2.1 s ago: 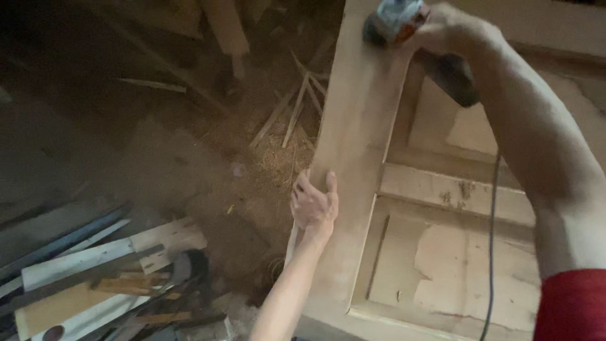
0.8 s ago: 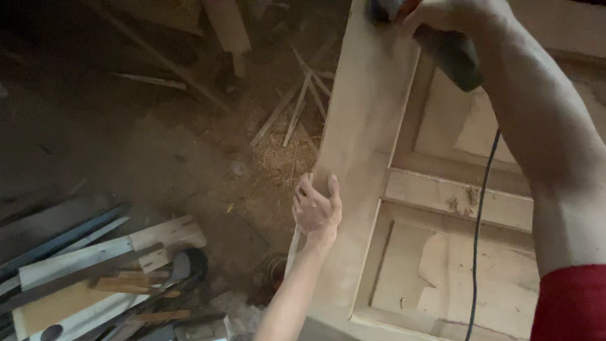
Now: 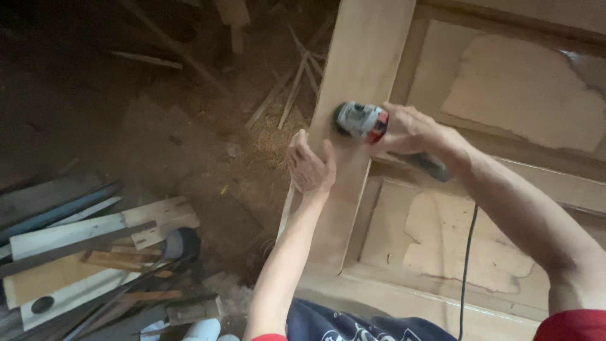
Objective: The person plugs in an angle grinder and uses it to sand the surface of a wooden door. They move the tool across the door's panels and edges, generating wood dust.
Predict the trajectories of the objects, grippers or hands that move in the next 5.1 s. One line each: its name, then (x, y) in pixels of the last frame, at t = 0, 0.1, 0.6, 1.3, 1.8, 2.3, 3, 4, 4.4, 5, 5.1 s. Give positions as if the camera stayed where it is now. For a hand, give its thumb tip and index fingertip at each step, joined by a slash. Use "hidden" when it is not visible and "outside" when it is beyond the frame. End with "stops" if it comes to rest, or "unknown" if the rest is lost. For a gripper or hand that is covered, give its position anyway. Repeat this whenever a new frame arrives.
grey and red corded angle grinder: (383, 131) (391, 108) (443, 20) (417, 126) (443, 22) (400, 83) (430, 6) (370, 196) (368, 222) (424, 127) (425, 134)
left hand: (327, 142)/(299, 129) (334, 143)/(303, 127) (337, 142)/(305, 126) (343, 144)/(316, 121) (349, 144)/(324, 119) (339, 143)/(315, 119) (341, 142)/(312, 121) (351, 195)/(339, 167) (364, 203)/(364, 189) (421, 78)/(416, 78) (421, 88)/(417, 88)
right hand: (372, 152)/(378, 120) (379, 126)/(382, 97) (428, 10)/outside (405, 146)/(411, 118) (436, 18)/outside (392, 102)/(387, 81) (411, 1)/outside (355, 203)/(345, 168) (362, 218)/(361, 204) (407, 108)/(410, 89) (408, 124)/(408, 104)

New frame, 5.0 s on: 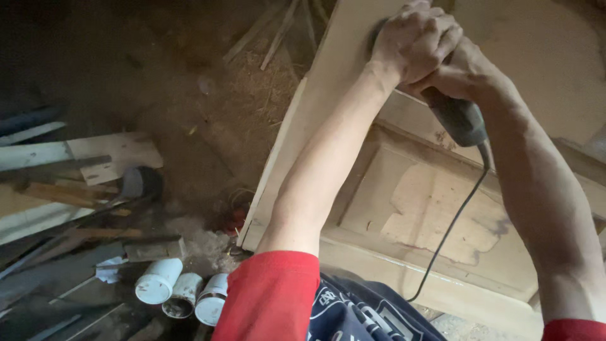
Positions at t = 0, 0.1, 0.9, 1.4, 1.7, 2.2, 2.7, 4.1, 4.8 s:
grey and red corded angle grinder: (440, 93) (441, 101) (416, 115) (476, 36) (434, 96) (467, 54) (387, 135) (320, 245) (294, 232)
left hand: (457, 31)/(449, 30) (454, 44)/(447, 44) (346, 143)/(325, 117) (352, 141)/(326, 114) (348, 141)/(322, 114) (358, 144)/(324, 114) (341, 151)/(323, 125) (242, 234)/(227, 224) (240, 235)/(223, 228)
right hand: (428, 67)/(434, 44) (424, 86)/(428, 63) (405, 136)/(409, 116) (445, 33)/(450, 13) (414, 112)/(415, 91) (445, 56)/(450, 38) (369, 152)/(371, 125) (306, 258)/(312, 231) (278, 246)/(286, 212)

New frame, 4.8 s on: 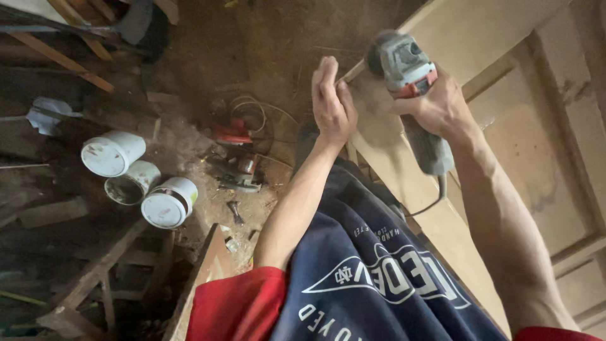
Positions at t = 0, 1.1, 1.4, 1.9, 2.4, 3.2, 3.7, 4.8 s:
grey and red corded angle grinder: (417, 99) (435, 140) (430, 154) (423, 150) (517, 100) (524, 96) (600, 130) (589, 83)
left hand: (341, 82)/(332, 61) (359, 78)/(344, 57) (368, 77)/(348, 53) (360, 76)/(348, 56) (373, 75)/(352, 51) (441, 113)/(445, 62) (462, 104)/(487, 46) (492, 106)/(517, 44)
right hand: (392, 107)/(412, 76) (411, 151)/(427, 130) (415, 157)/(427, 135) (405, 160)/(421, 140) (498, 96)/(504, 83) (505, 92)/(517, 79) (598, 110)/(603, 105) (579, 64)/(584, 55)

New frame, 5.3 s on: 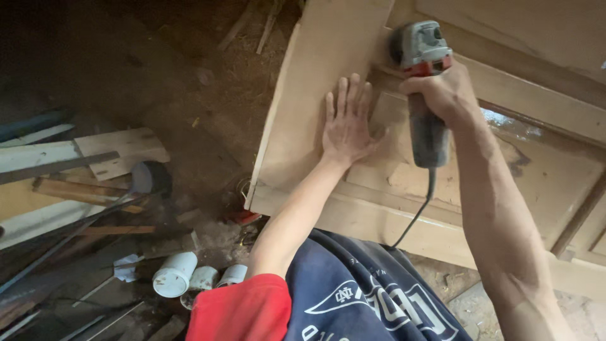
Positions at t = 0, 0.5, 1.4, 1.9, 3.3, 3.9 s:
grey and red corded angle grinder: (426, 89) (562, 147) (472, 116) (423, 109) (563, 163) (474, 118)
left hand: (384, 132)/(364, 84) (377, 129)/(361, 88) (469, 293)/(449, 262) (408, 189)/(396, 165) outside/(599, 121) (508, 75)/(503, 69)
right hand: (406, 87)/(415, 70) (547, 138)/(549, 131) (453, 111)/(465, 89) (408, 107)/(411, 93) (562, 152)/(570, 132) (461, 106)/(473, 86)

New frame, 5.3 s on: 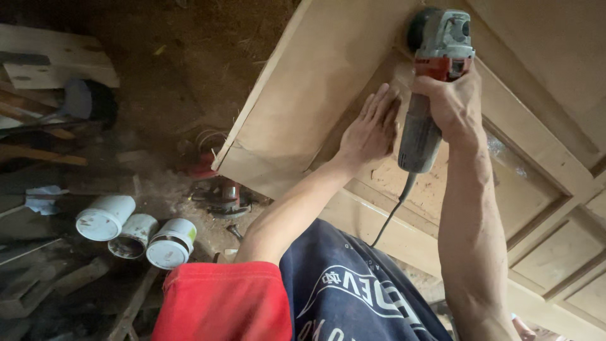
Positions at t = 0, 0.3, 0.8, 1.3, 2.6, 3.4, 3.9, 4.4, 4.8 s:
grey and red corded angle grinder: (434, 87) (433, 82) (453, 95) (519, 156) (576, 213) (538, 193) (528, 177) (462, 110) (454, 102)
left hand: (395, 126)/(395, 97) (393, 124)/(395, 98) (400, 129)/(400, 94) (401, 136)/(404, 94) (458, 185)/(480, 152) (457, 182)/(474, 151) (460, 180)/(463, 145) (420, 167)/(408, 135) (424, 171)/(414, 140)
right hand: (416, 81)/(433, 62) (418, 78)/(434, 59) (434, 86)/(454, 63) (509, 145)/(526, 134) (575, 208)/(584, 195) (535, 192)/(540, 178) (517, 171)/(536, 157) (447, 106)/(467, 86) (441, 101)/(461, 82)

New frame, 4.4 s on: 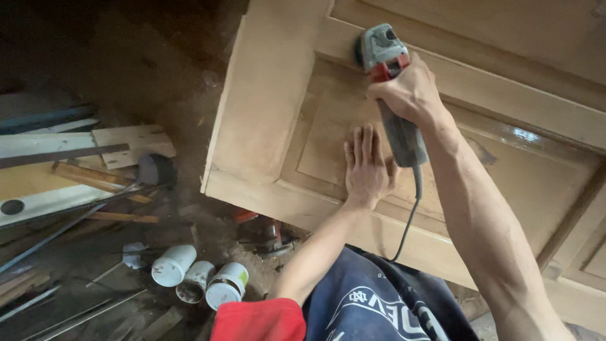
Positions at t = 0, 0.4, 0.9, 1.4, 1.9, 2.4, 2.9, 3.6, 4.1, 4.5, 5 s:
grey and red corded angle grinder: (392, 91) (380, 86) (590, 169) outside (501, 118) outside outside (497, 153) (580, 170) (546, 157) (433, 121)
left hand: (395, 160)/(372, 131) (399, 163)/(376, 135) (559, 280)/(537, 266) (521, 299)/(498, 292) (529, 312)/(521, 306) (561, 333)/(543, 299) (542, 319)/(523, 314) (551, 115)/(540, 83) outside outside (469, 67)/(461, 51)
right hand: (371, 90)/(391, 68) (361, 87)/(384, 67) (577, 168)/(582, 148) outside (491, 120)/(509, 95) (604, 174)/outside outside (493, 125)/(497, 100) (570, 149)/(575, 131) (547, 135)/(549, 121) (419, 95)/(428, 71)

